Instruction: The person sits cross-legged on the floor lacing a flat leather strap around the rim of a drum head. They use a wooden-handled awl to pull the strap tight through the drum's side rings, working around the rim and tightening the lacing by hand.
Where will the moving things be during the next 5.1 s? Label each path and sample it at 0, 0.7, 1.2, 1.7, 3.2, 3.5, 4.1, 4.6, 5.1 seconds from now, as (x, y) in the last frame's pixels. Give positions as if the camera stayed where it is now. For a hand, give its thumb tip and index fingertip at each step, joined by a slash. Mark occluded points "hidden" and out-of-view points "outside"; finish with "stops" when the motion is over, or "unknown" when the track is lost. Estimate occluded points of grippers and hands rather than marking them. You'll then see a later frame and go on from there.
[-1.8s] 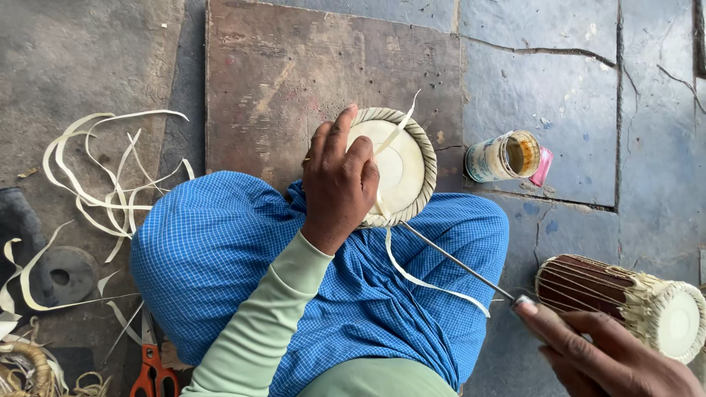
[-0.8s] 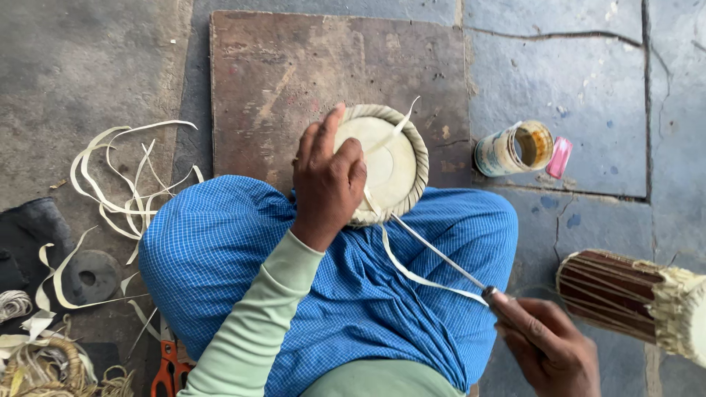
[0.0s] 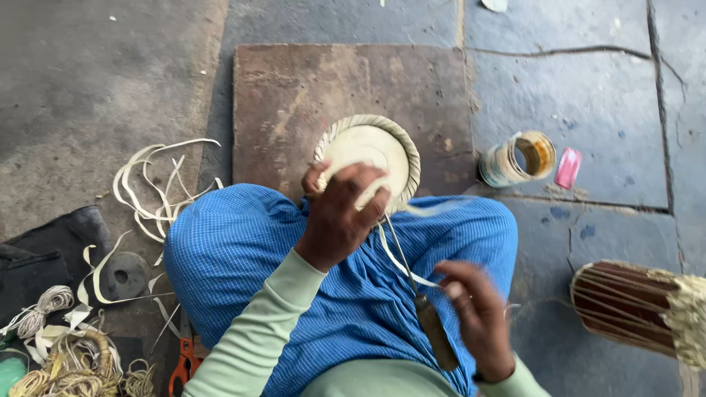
wooden-handled awl: (418, 296) (418, 296) (418, 296) (418, 296) (418, 296) (418, 296) (412, 290) (423, 325) (410, 329)
small drum with braided cream rim: (367, 169) (363, 166) (365, 166) (359, 166) (354, 164) (354, 164) (357, 165) (354, 164) (363, 165)
flat cream leather lacing strap: (399, 265) (412, 264) (405, 250) (413, 278) (415, 280) (414, 280) (393, 265) (417, 271) (406, 262)
left hand: (377, 197)/(383, 192) (375, 228)/(381, 227) (394, 263)/(376, 241) (370, 204)/(357, 211) (368, 185)/(354, 190) (376, 189)/(363, 195) (383, 201)/(374, 198) (380, 202)/(371, 197) (382, 212)/(380, 198)
right hand: (446, 290)/(440, 269) (430, 281)/(439, 265) (429, 277)/(417, 264) (536, 301)/(571, 264) (523, 276)/(512, 240) (533, 273)/(519, 239) (419, 264)/(406, 245) (432, 338)/(427, 318) (400, 214)/(398, 219)

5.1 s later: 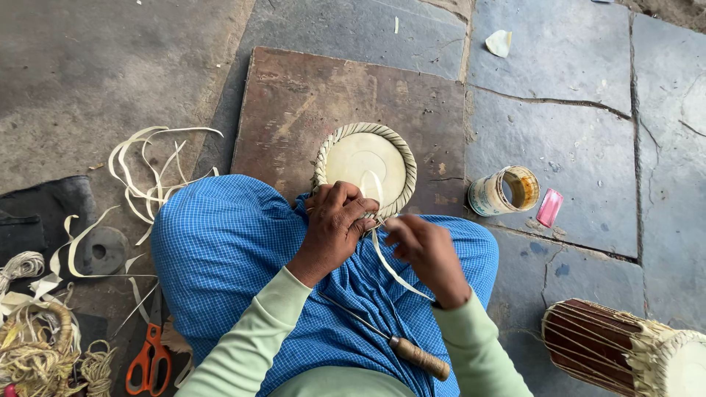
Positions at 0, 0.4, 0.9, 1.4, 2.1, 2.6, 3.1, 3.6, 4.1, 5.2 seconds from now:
wooden-handled awl: (390, 341) (390, 341) (390, 341) (390, 341) (390, 341) (390, 341) (390, 341) (390, 341) (389, 342) (584, 200)
small drum with braided cream rim: (365, 174) (368, 177) (367, 176) (369, 172) (370, 183) (370, 188) (371, 175) (368, 182) (365, 179) (359, 191)
flat cream leather lacing strap: (393, 273) (385, 261) (382, 269) (391, 268) (386, 262) (367, 290) (388, 274) (390, 242) (399, 298) (399, 298)
left hand: (376, 223)/(376, 209) (377, 226)/(373, 219) (369, 233)/(378, 216) (371, 227)/(387, 200) (376, 242)/(393, 208) (375, 243)/(394, 212) (366, 231)/(394, 195) (367, 235)/(387, 199) (330, 171)/(314, 138) (305, 176)/(308, 153)
right hand: (393, 227)/(390, 232) (394, 285)/(396, 283) (384, 240)/(380, 236) (388, 247)/(390, 243) (388, 250)/(386, 239) (381, 254)/(383, 254) (388, 271)/(394, 257) (366, 255)/(365, 251) (413, 378)/(409, 342) (593, 203)/(607, 200)

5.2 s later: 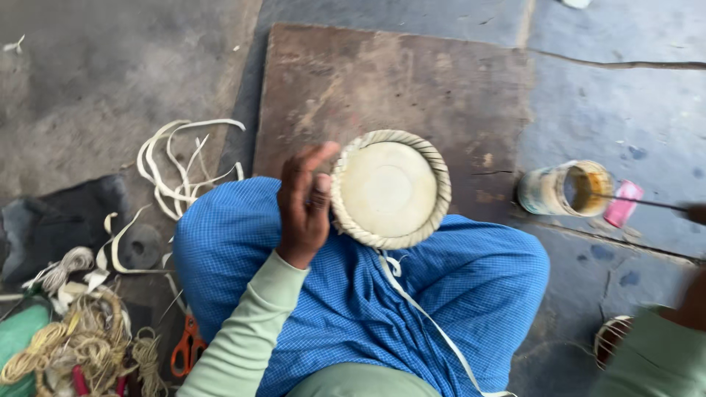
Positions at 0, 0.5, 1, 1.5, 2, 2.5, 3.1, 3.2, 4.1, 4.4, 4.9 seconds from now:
wooden-handled awl: (684, 210) (528, 188) (449, 177) (336, 89) (386, 167) (404, 168) stops
small drum with braided cream rim: (390, 189) (393, 199) (396, 201) (392, 206) (386, 205) (395, 191) (395, 180) stops
flat cream leather lacing strap: (432, 325) (432, 325) (432, 325) (432, 325) (432, 325) (432, 325) (380, 289) (382, 295) (407, 328) stops
left hand: (327, 180)/(332, 151) (384, 234)/(395, 203) (385, 247)/(398, 213) (378, 241)/(386, 215) (379, 230)/(385, 207) (367, 217)/(374, 200) (379, 258)/(381, 266) (371, 254)/(377, 262) (388, 337)/(389, 339) (388, 357)/(384, 355) (387, 353)/(376, 348)
right hand: (695, 210)/outside (580, 173)/(596, 164) (522, 146)/(535, 139) (453, 18)/(434, 50) (373, 93)/(371, 104) (435, 78)/(417, 72) (377, 307)/(368, 309) (385, 298)/(375, 302) (421, 352)/(386, 355) (440, 364)/(388, 368) (436, 357)/(387, 363)

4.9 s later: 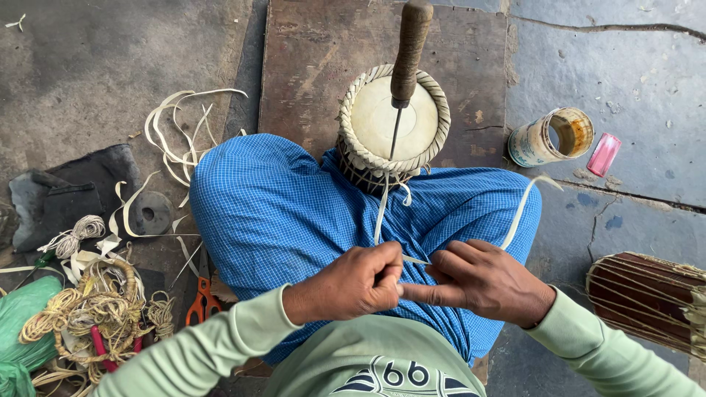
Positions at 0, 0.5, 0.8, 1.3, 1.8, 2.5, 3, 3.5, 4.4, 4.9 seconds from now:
flat cream leather lacing strap: (413, 260) (417, 263) (411, 269) (384, 271) (400, 264) (299, 268) (345, 280) (377, 278) (364, 265) (328, 216)
left hand: (395, 286)/(384, 282) (403, 289)/(400, 278) (408, 286)/(402, 275) (361, 220)/(359, 217) (357, 220)/(376, 220) (407, 268)/(415, 251) (392, 238)/(392, 239) (371, 195)/(370, 190) (358, 199)/(365, 191) (351, 197)/(354, 191)
right hand: (440, 286)/(396, 286) (437, 290)/(402, 280) (430, 291)/(402, 276) (413, 301)/(405, 267) (409, 285)/(400, 275) (405, 278)/(405, 269) (408, 254)/(413, 241) (379, 279)/(372, 265) (392, 210)/(389, 188) (374, 199)/(387, 191)

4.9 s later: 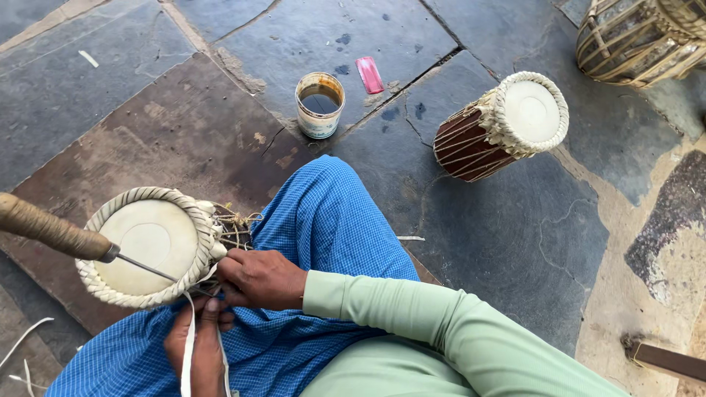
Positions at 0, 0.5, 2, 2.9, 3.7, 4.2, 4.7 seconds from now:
wooden-handled awl: (94, 246) (48, 234) (280, 273) (329, 301) stops
flat cream leather lacing strap: (189, 358) (206, 347) (242, 346) (219, 292) (207, 199) (199, 244) (170, 221)
left hand: (216, 303)/(216, 293) (218, 302)/(214, 291) (201, 290)/(183, 282) (202, 276)/(186, 273) (207, 277)/(191, 273) (196, 280)/(183, 270) (204, 280)/(186, 275)
right hand: (222, 295)/(226, 277) outside (279, 296)/(279, 279) (142, 243)/(145, 236) (146, 236)/(151, 230) (190, 261)/(190, 255) (180, 279)/(174, 274)

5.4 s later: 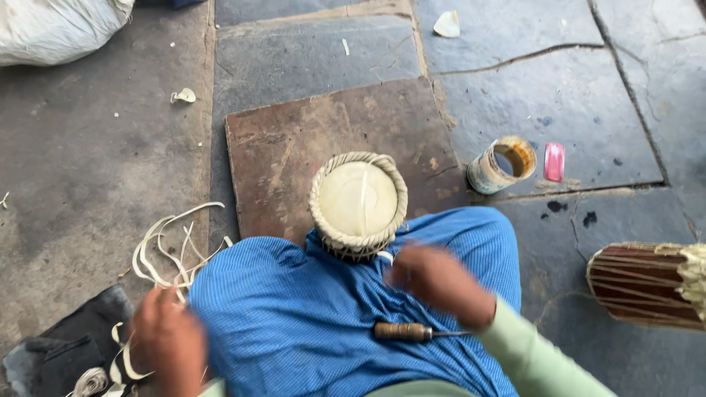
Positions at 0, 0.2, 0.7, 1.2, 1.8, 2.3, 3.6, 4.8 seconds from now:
wooden-handled awl: (425, 332) (437, 335) (501, 248) (526, 185) (557, 145) (565, 167) (345, 204) (349, 183)
small drum with braided cream rim: (357, 203) (357, 203) (357, 203) (356, 203) (356, 213) (356, 216) (363, 236) (350, 204)
flat cream leather lacing strap: (363, 198) (363, 198) (363, 198) (363, 198) (363, 198) (363, 198) hidden (366, 296)
left hand: (183, 304)/(177, 278) (191, 321)/(179, 294) (188, 296)/(179, 272) (368, 227)/(352, 213) (368, 227)/(357, 229) (363, 224)/(355, 228) (357, 224)/(352, 223) (360, 265)/(363, 272)
right hand: (393, 283)/(397, 276) (392, 355)/(392, 331) (488, 220)/(467, 212) (561, 122)/(567, 106) (571, 131)/(592, 122) (546, 137)/(563, 133) (288, 115)/(289, 128) (375, 302)/(368, 307)

